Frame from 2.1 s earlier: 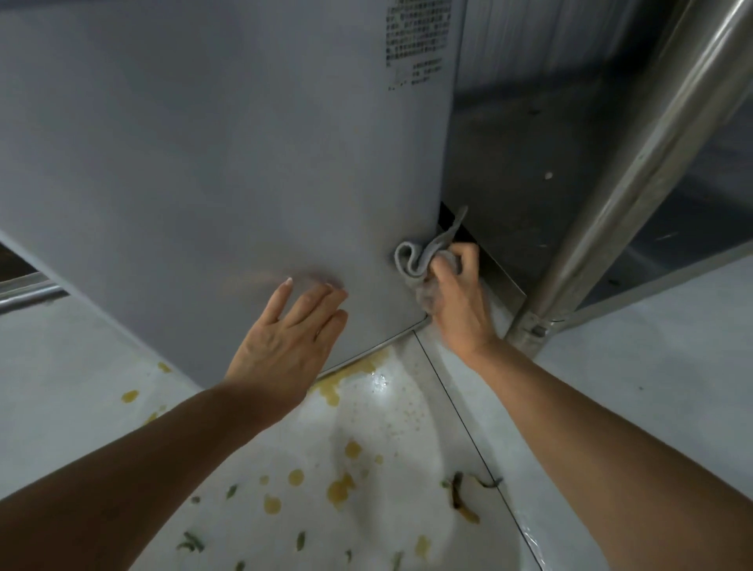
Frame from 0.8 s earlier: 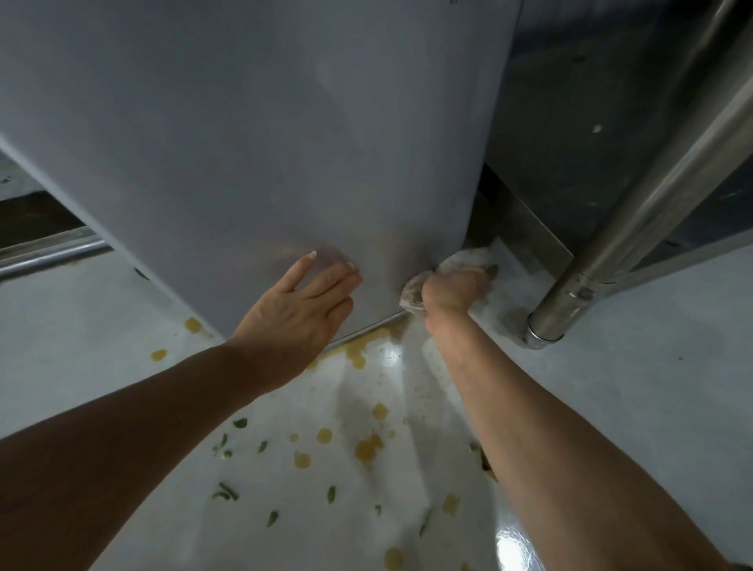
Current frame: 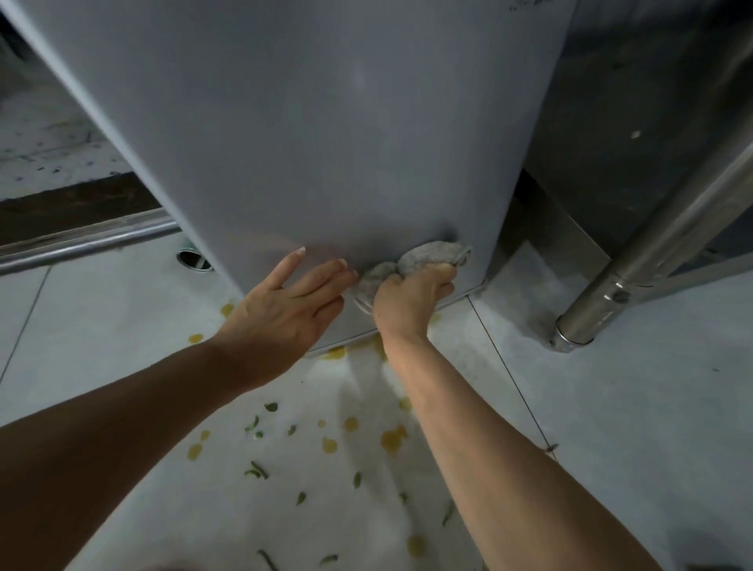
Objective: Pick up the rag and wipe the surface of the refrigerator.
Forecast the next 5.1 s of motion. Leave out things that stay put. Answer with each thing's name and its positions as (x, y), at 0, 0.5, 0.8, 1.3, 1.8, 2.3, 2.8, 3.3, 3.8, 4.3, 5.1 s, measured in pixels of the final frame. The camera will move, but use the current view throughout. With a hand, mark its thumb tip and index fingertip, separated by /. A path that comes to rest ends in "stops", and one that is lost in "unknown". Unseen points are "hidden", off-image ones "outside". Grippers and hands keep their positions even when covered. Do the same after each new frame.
grey cloth rag: (409, 266) (396, 301) (373, 295) (338, 293) (345, 330) (323, 331) (298, 270) (300, 333) (289, 335) (318, 341) (465, 294)
left hand: (305, 298)/(327, 294) (273, 337)/(305, 314) (239, 353)/(269, 333) (211, 364)/(248, 330) (214, 364)/(240, 340) (189, 364)/(229, 325) (224, 369)/(241, 296) (250, 373)/(260, 320) (237, 390)/(248, 350) (258, 369)/(257, 322) (290, 362)/(271, 319)
right hand: (400, 287)/(425, 260) (387, 304)/(420, 296) (360, 311)/(386, 296) (320, 309)/(342, 295) (325, 345)/(361, 329) (313, 353)/(339, 322) (292, 306)/(293, 284) (321, 354)/(300, 348) (296, 361)/(278, 356) (333, 373)/(297, 365) (475, 315)/(453, 296)

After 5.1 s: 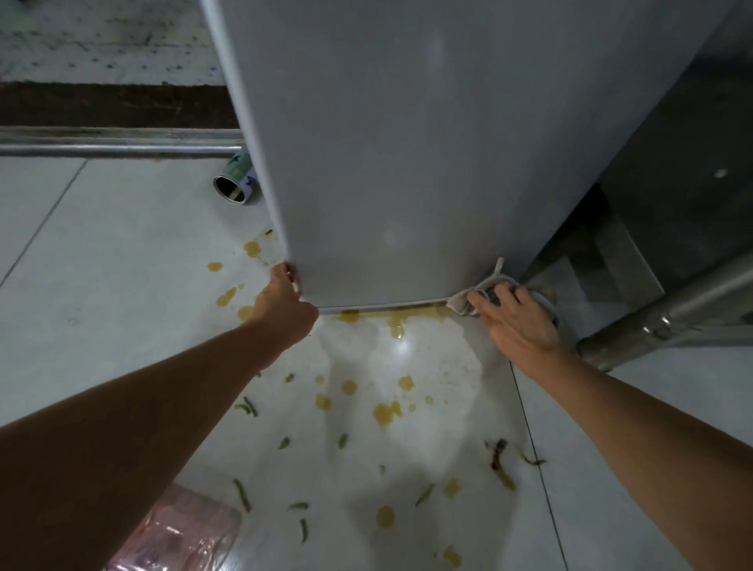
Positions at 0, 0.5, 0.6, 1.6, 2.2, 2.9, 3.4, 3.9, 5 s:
grey cloth rag: (492, 292) (546, 292) (535, 300) (548, 245) (647, 110) outside outside outside hidden
left hand: (305, 312)/(295, 265) (327, 334)/(313, 289) (350, 335)/(360, 285) (417, 256)/(460, 236) (462, 126)/(541, 84) outside outside unknown
right hand: (496, 314)/(479, 291) (518, 323)/(525, 292) (531, 307)/(532, 285) (544, 244)/(562, 203) (630, 100)/(711, 40) outside outside unknown

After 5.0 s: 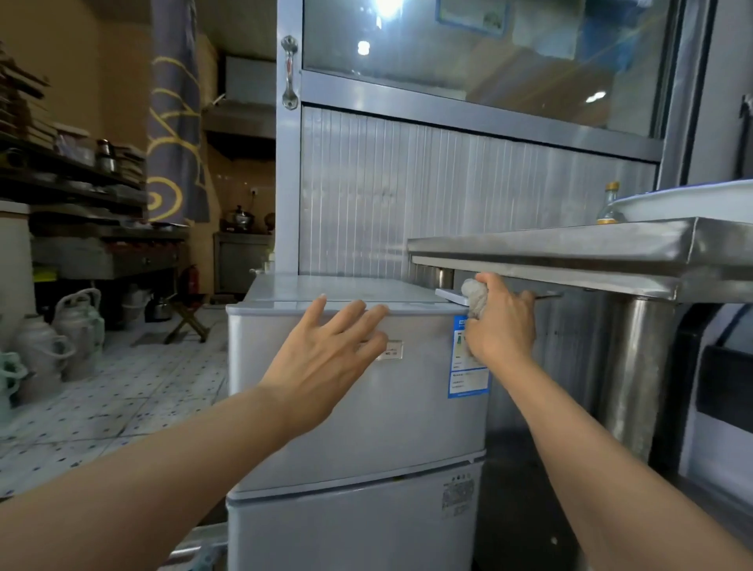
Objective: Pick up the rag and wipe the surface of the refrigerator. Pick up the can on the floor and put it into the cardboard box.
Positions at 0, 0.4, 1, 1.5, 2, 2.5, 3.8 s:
grey cloth rag: (476, 297) (446, 299) (317, 300) (167, 331) (293, 245) (271, 275) (295, 98)
left hand: (331, 371)/(378, 332) (274, 393)/(309, 326) (211, 381)/(218, 295) (130, 379)/(114, 289) (194, 322)/(173, 250) (215, 281)/(216, 239) (408, 198)/(316, 213)
right hand: (479, 320)/(478, 280) (435, 327)/(442, 284) (297, 331)/(308, 280) (159, 351)/(160, 298) (293, 239)/(300, 198) (281, 280)/(276, 275) (656, 318)/(576, 306)

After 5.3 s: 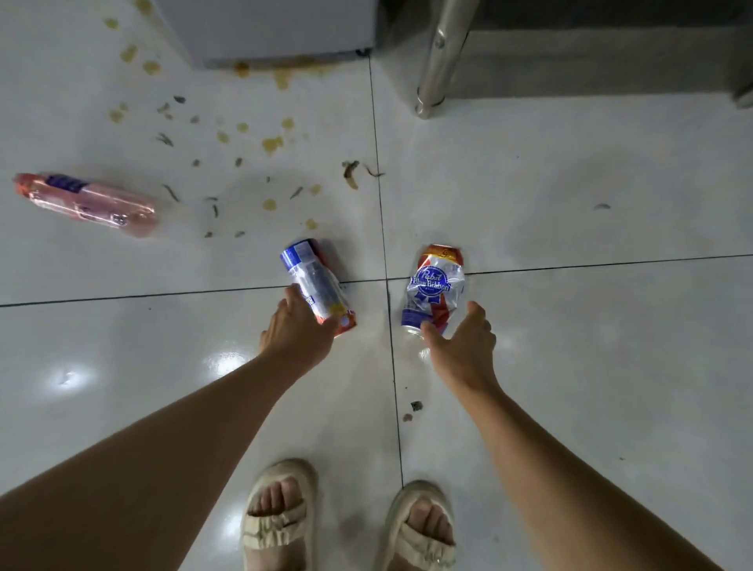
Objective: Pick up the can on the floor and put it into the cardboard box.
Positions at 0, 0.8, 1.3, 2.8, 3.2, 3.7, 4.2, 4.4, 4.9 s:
blue, silver and red beer can: (318, 286) (319, 282) (315, 237) hidden hidden hidden hidden hidden hidden
crumpled Pabst Blue Ribbon can: (432, 288) (436, 298) (558, 278) hidden hidden hidden hidden hidden hidden
left hand: (337, 317)/(301, 292) (345, 299)/(304, 278) (369, 277)/(276, 222) unknown
right hand: (424, 323)/(465, 301) (457, 303)/(459, 306) (596, 276)/(577, 303) unknown

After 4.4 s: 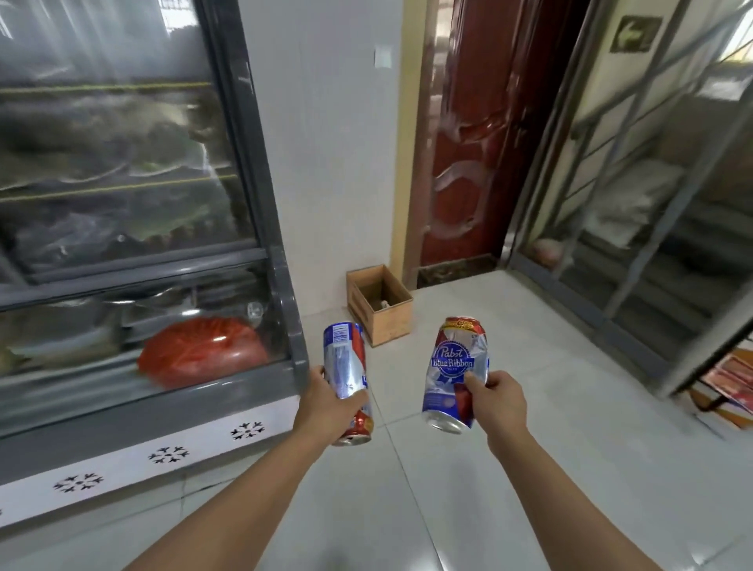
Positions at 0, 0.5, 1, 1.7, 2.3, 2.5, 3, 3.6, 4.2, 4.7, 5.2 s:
blue, silver and red beer can: (348, 381) (401, 271) (390, 223) (387, 214) (377, 276) (375, 295) (377, 313) (374, 271) hidden hidden hidden
crumpled Pabst Blue Ribbon can: (455, 373) (468, 260) (437, 218) (410, 211) (392, 272) (385, 290) (385, 308) (384, 300) (384, 300) hidden hidden
left hand: (368, 391)/(330, 369) (416, 273)/(386, 268) (400, 222)/(380, 222) (394, 211)/(378, 216) (385, 273)/(372, 279) (382, 293)/(368, 298) (380, 311)/(369, 317) (379, 269)/(371, 272) (385, 230)/(374, 234) (408, 214)/(390, 224) (421, 232)/(405, 248)
right hand: (467, 373)/(473, 377) (476, 254)/(479, 260) (442, 212)/(446, 217) (413, 205)/(416, 209) (394, 269)/(397, 271) (387, 287)/(389, 287) (388, 307)/(391, 304) (387, 271)/(388, 266) (394, 238)/(394, 233) (414, 220)/(407, 216) (419, 239)/(403, 235)

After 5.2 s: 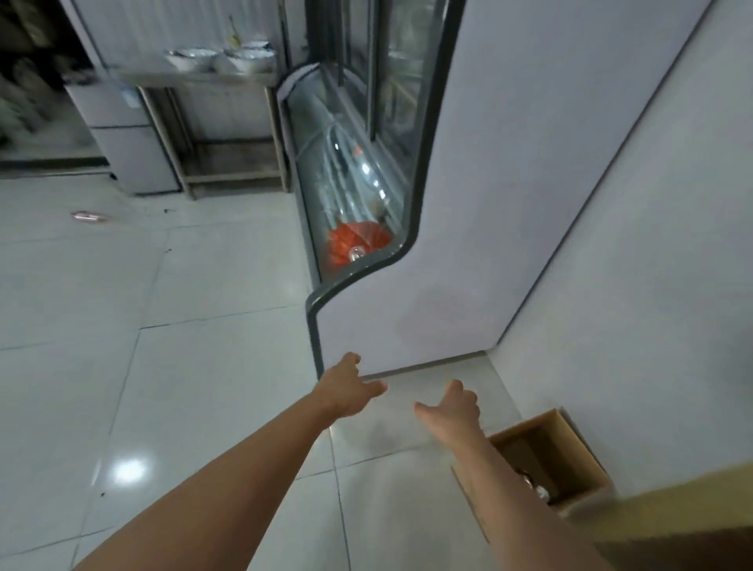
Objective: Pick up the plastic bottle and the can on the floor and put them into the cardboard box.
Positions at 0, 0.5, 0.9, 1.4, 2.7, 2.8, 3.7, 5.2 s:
left hand: (387, 379)/(358, 355) (42, 392)/(24, 375) outside outside outside outside outside (59, 165)/(65, 166)
right hand: (415, 402)/(449, 384) (110, 394)/(174, 351) outside/(10, 305) outside outside outside outside (61, 175)/(80, 178)

